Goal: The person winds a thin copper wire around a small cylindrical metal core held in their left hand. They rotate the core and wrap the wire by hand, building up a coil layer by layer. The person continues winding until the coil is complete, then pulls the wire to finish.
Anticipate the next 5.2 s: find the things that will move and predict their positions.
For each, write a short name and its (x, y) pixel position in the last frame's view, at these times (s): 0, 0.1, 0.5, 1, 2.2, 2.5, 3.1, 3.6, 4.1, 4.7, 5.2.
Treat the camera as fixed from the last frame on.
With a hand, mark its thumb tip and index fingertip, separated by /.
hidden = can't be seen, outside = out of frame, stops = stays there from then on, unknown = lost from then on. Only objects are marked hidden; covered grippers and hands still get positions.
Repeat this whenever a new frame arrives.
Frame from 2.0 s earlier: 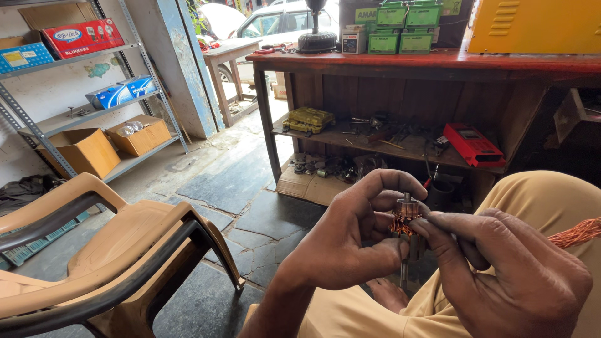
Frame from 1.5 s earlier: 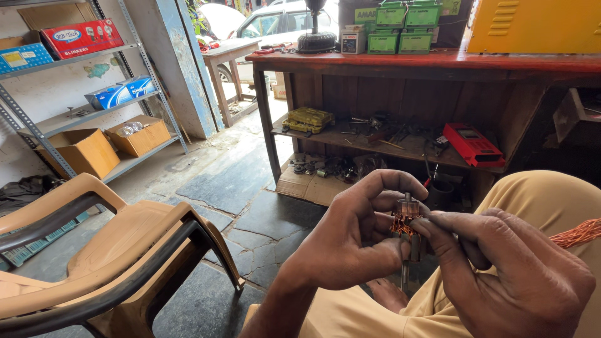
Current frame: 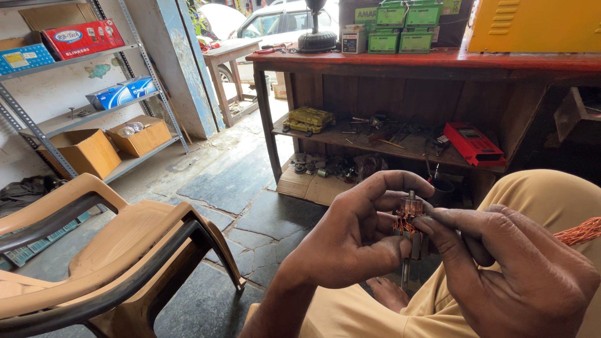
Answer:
small motor armature with copper windings: (409, 235) (409, 235) (412, 233) (413, 229) (411, 221) (407, 216) (382, 216) (386, 219) (355, 215) (312, 206) (311, 209)
bundle of thin copper wire: (577, 233) (576, 233) (578, 234) (558, 208) (539, 200) hidden hidden hidden hidden hidden (413, 238)
left hand: (401, 250)/(423, 187) (401, 251)/(424, 186) (412, 245)/(428, 186) (406, 230)/(425, 180) (441, 246)/(431, 163) (427, 232)/(428, 185) (385, 172)/(406, 182) (382, 171)/(411, 194) (349, 163)/(371, 179) (296, 145)/(316, 181) (290, 151)/(310, 181)
right hand: (431, 222)/(443, 208) (430, 224)/(442, 209) (430, 224)/(440, 209) (431, 212)/(442, 201) (434, 208)/(441, 200) (429, 199)/(441, 179) (416, 201)/(432, 187) (418, 205)/(444, 190) (379, 211)/(386, 194) (361, 235)/(359, 212) (351, 261)/(339, 225)

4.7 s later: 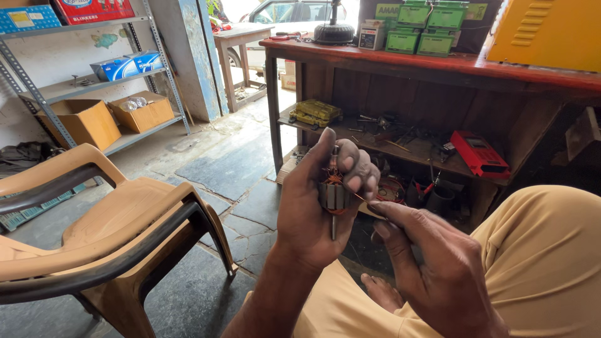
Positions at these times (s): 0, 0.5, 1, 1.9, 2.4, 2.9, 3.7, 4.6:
small motor armature with copper windings: (333, 193) (331, 197) (345, 193) (350, 143) (330, 132) (325, 129) (279, 118) (252, 114)
bundle of thin copper wire: hidden (436, 235) (415, 234) (406, 217) (394, 229) (472, 185) (454, 235) (479, 207)
left hand: (322, 129)/(340, 168) (314, 135)/(333, 167) (316, 139)/(347, 163) (346, 153)/(350, 96) (321, 139)/(319, 90) (318, 133)/(317, 94) (266, 118)/(269, 88) (234, 116)/(239, 86)
right hand: (379, 228)/(380, 205) (367, 254)/(359, 216) (362, 244)/(364, 211) (405, 249)/(430, 168) (402, 241)/(389, 216) (498, 187)/(475, 167) (468, 242)/(457, 226) (488, 210)/(485, 186)

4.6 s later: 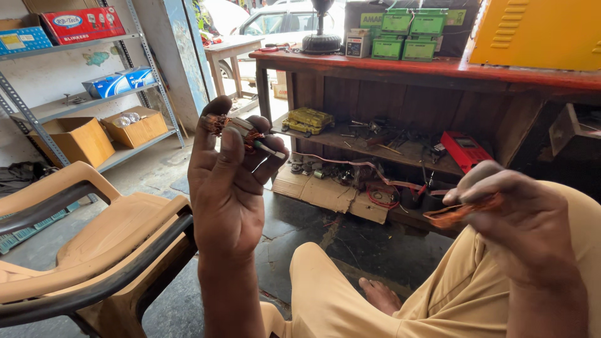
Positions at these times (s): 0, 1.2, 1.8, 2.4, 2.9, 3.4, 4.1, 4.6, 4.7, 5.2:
small motor armature with copper windings: (240, 131) (194, 133) (201, 135) (197, 132) (165, 135) (156, 136) (143, 137) (123, 140) stops
bundle of thin copper wire: (462, 212) (549, 170) hidden hidden hidden hidden outside hidden hidden hidden
left hand: (223, 134)/(227, 105) (177, 131)/(175, 106) (185, 137)/(184, 113) (178, 129)/(178, 111) (148, 134)/(139, 116) (130, 134)/(141, 123) (120, 134)/(121, 118) (111, 139)/(112, 130) stops
right hand: (470, 215)/(467, 191) (563, 175)/(544, 169) outside outside outside outside outside outside outside outside

